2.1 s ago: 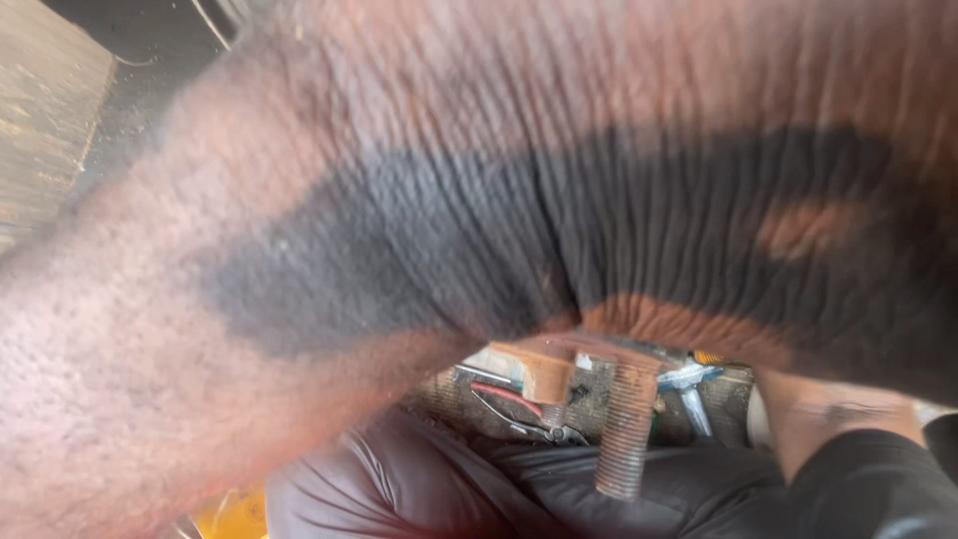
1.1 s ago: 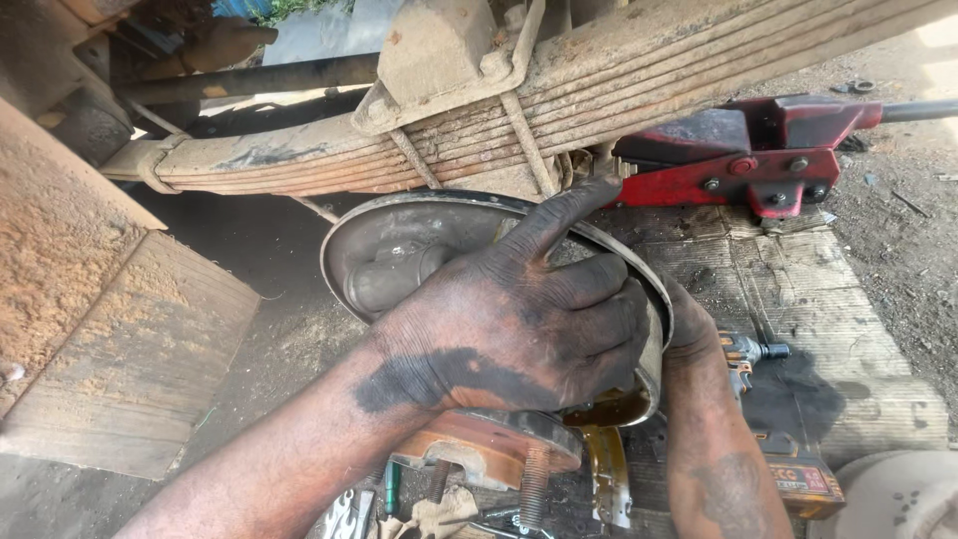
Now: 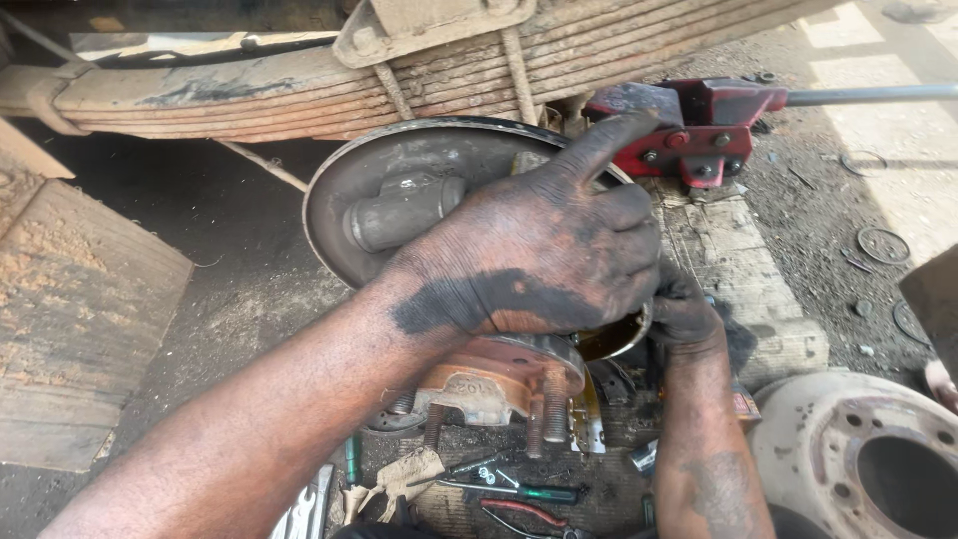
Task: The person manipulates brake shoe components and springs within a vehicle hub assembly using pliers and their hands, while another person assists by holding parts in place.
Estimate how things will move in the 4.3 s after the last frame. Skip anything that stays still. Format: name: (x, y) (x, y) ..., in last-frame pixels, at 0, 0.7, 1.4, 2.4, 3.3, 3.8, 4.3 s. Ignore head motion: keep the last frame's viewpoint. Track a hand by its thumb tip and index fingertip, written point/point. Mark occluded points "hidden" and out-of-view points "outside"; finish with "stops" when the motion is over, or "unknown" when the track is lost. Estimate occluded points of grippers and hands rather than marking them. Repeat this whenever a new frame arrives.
curved brake shoe with grey lining and gold web: (614, 262) (625, 274) (614, 253) (627, 261) (635, 263) (635, 249) (615, 241)
left hand: (610, 259)/(611, 264) (623, 265)/(617, 272) (611, 198)/(639, 191) (611, 186)/(666, 202) (625, 259)/(642, 272) (656, 234)/(692, 243) (651, 258)/(658, 261)
right hand: (646, 307)/(625, 267) (642, 308)/(621, 276) (660, 310)/(635, 261) (639, 209)/(590, 182) (624, 209)/(570, 183) stops

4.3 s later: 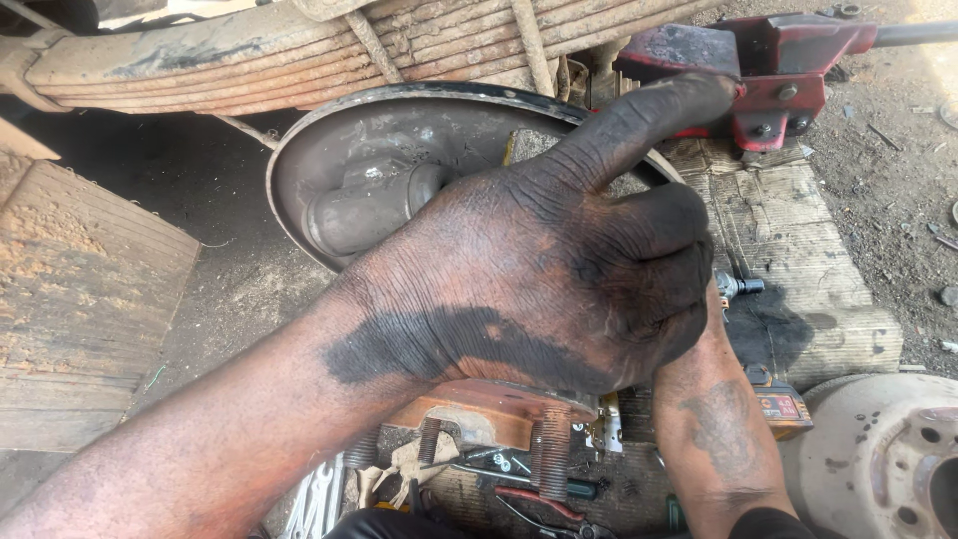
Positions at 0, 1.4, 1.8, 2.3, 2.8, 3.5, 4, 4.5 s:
curved brake shoe with grey lining and gold web: (621, 240) (623, 218) (612, 273) (610, 286) (631, 291) (651, 244) (630, 275) (637, 266)
left hand: (660, 273)/(671, 275) (688, 227)/(701, 197) (661, 231)/(663, 208) (663, 224)/(638, 210) (648, 325)/(673, 228) (556, 213)/(548, 155) (603, 153)/(575, 133) (613, 122)/(588, 105)
right hand: (640, 199)/(576, 154) (676, 193)/(590, 137) (690, 188)/(597, 127) (704, 198)/(595, 126) (661, 333)/(650, 205) (664, 303)/(654, 215) (693, 257)/(672, 245) (718, 240)/(672, 199)

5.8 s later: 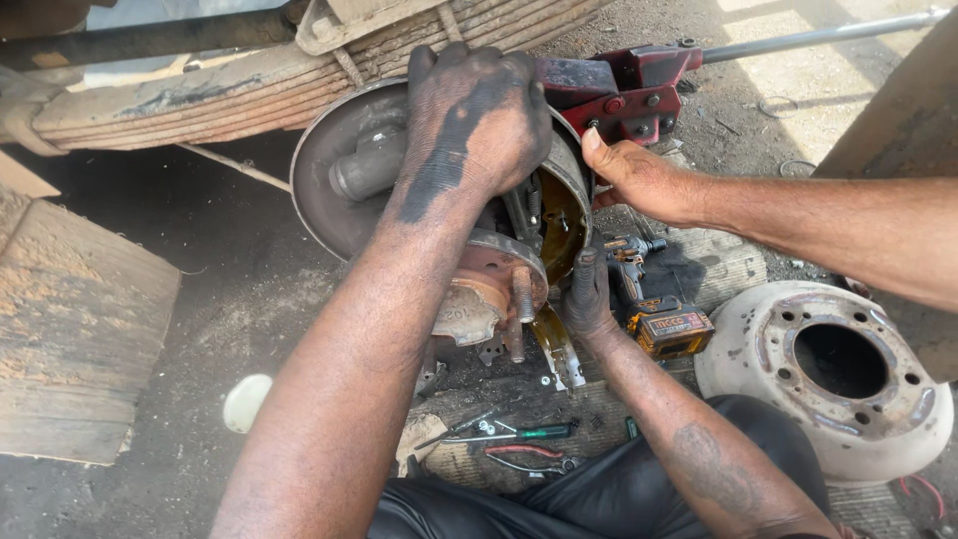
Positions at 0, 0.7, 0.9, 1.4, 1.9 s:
curved brake shoe with grey lining and gold web: (563, 187) (559, 182) (553, 189) (545, 192) (553, 204)
left hand: (535, 86)/(520, 85) (527, 82)/(512, 82) (524, 91)/(515, 83) (526, 79)/(518, 70) (619, 124)/(542, 121)
right hand: (595, 134)/(559, 177) (591, 130)/(562, 169) (579, 138)/(554, 161) (563, 140)/(544, 154) (577, 148)/(557, 175)

